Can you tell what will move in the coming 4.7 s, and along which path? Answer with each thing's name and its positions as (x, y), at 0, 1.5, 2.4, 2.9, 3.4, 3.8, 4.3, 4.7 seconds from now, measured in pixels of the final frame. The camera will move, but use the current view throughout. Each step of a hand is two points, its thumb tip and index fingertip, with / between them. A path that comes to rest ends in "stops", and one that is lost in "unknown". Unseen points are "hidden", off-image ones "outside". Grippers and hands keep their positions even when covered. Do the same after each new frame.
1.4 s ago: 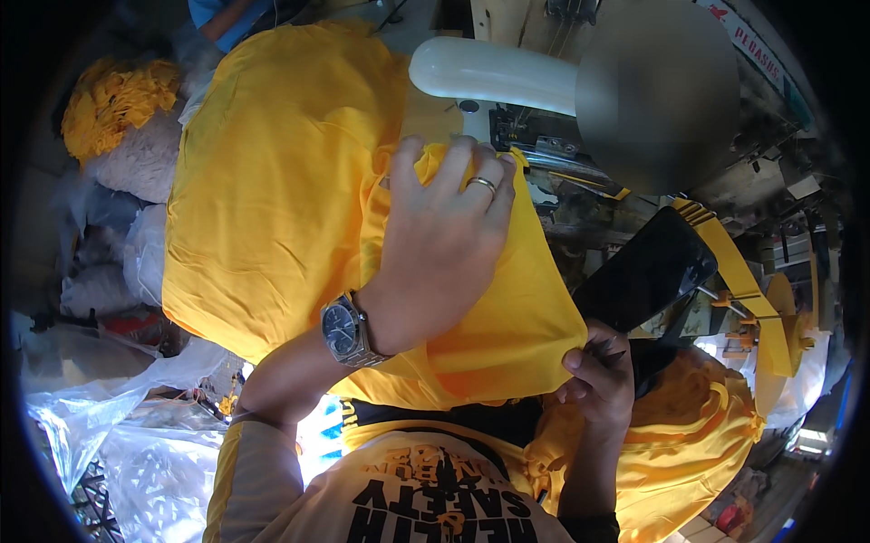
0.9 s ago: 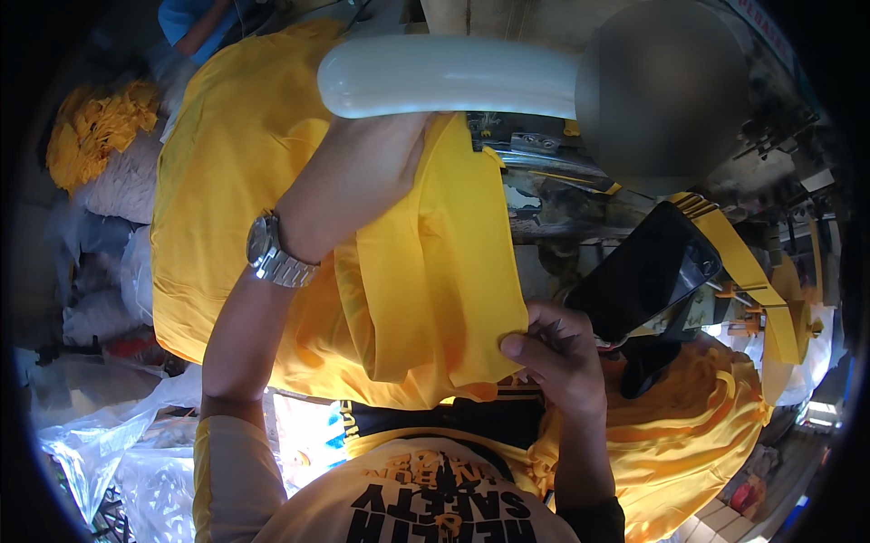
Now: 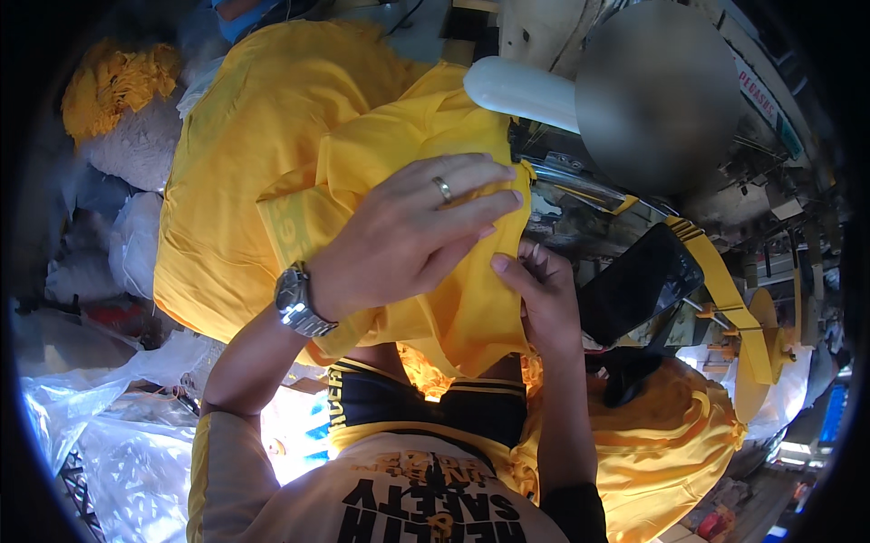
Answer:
yellow sleeveless shirt with striped print: (428, 204) (419, 200) (428, 245) (419, 245) (422, 233) (413, 226) (419, 232) (412, 210)
small metal thread snips: hidden (546, 257) (557, 256) (530, 280) hidden hidden hidden (554, 255)
left hand: (475, 226)/(512, 203) (435, 139)/(443, 111) (486, 174)/(487, 149) (464, 210)/(505, 193) (346, 211)/(353, 186) (379, 359)/(389, 341) (288, 205)/(273, 151) (323, 230)/(325, 209)
right hand: (494, 256)/(485, 247) (510, 236)/(507, 247) (510, 242)/(514, 225) (495, 258)/(496, 263) (496, 256)/(497, 268) (503, 258)/(503, 273) (503, 261)/(502, 279) (521, 244)/(511, 261)

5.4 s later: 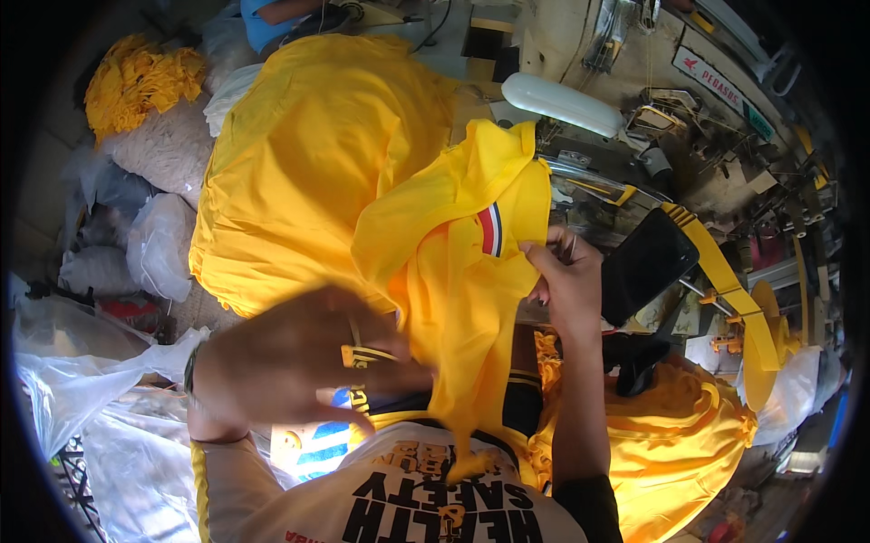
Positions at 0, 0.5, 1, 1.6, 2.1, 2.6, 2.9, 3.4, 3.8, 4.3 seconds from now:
yellow sleeveless shirt with striped print: (462, 251) (458, 232) (444, 217) (434, 191) (410, 155) (419, 140) (404, 132) (391, 133) (378, 170) (420, 304)
small metal thread snips: (560, 258) (555, 271) (560, 259) hidden hidden (566, 238) (558, 244) (522, 250) hidden hidden
left hand: (369, 409)/(420, 337) (382, 242)/(385, 204) (372, 222)/(342, 184) (359, 186)/(301, 178) (282, 106)/(295, 54) (492, 229)/(519, 211) (503, 196)/(515, 187) (484, 153)/(503, 135) (473, 202)/(476, 159) (514, 327)/(519, 289)
right hand: (529, 240)/(529, 245) (524, 263)/(521, 271) (524, 247)/(517, 259) (529, 249)/(520, 258) (526, 249)/(519, 255) (537, 219)/(548, 206) (533, 216)/(541, 185) (499, 246)/(524, 180) (547, 248)/(564, 214) (482, 198)/(488, 197)

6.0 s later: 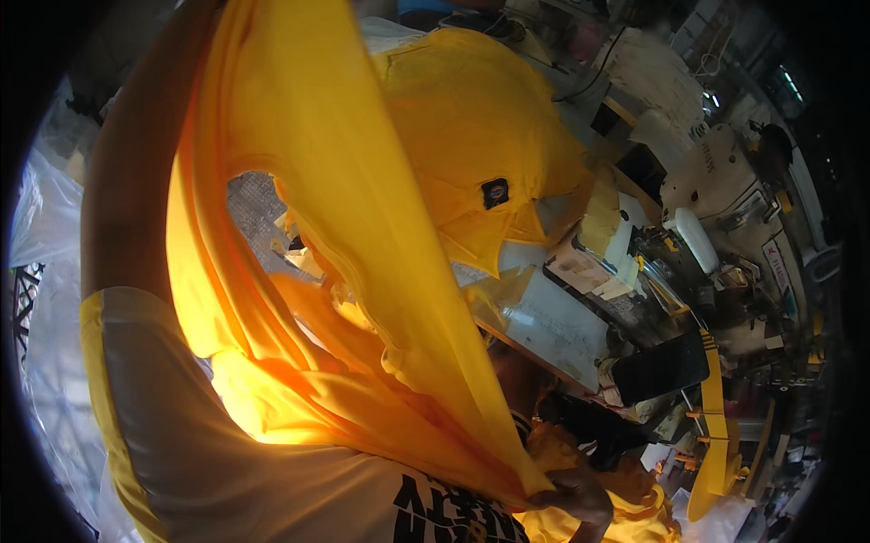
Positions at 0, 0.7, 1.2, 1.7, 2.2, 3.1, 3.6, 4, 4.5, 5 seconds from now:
yellow sleeveless shirt with logo: (333, 258) (533, 269) (557, 337) (574, 332) (550, 300) (569, 256) (561, 272) (568, 289) (556, 294) (544, 278)
right hand: (529, 503)/(535, 492) (565, 318)/(564, 334) (566, 382)/(565, 380) (580, 377)/(578, 378) (582, 339)/(576, 351) (597, 317)/(593, 318) (594, 304)/(597, 311) (598, 311)/(599, 315) (600, 317)/(598, 321) (594, 319)/(592, 322)

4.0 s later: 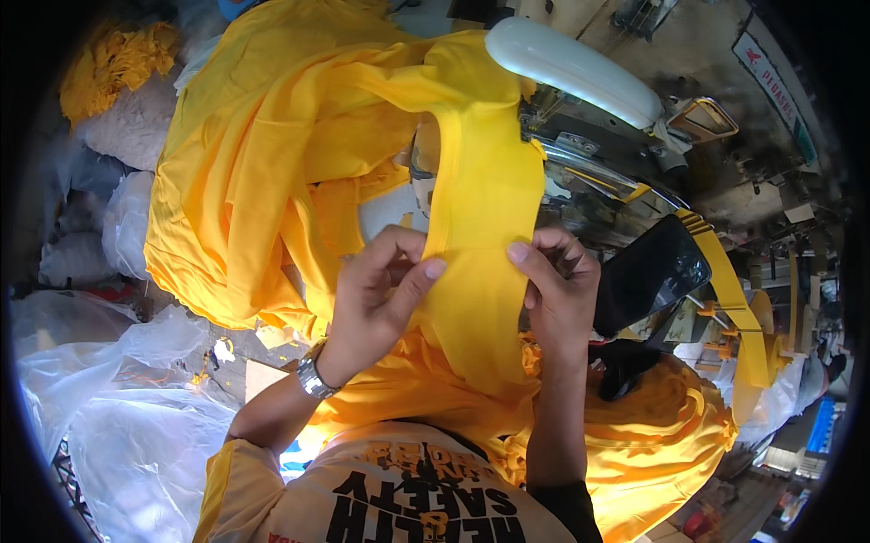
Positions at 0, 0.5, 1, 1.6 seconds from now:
yellow sleeveless shirt with logo: (455, 231) (435, 247) (417, 232) (399, 233)
left hand: (439, 268)/(437, 253) (360, 268)/(350, 260) (309, 241)/(286, 211) (302, 290)/(269, 257)
right hand: (512, 240)/(518, 244) (518, 248)/(520, 252) (511, 254)/(514, 256) (501, 258)/(503, 262)

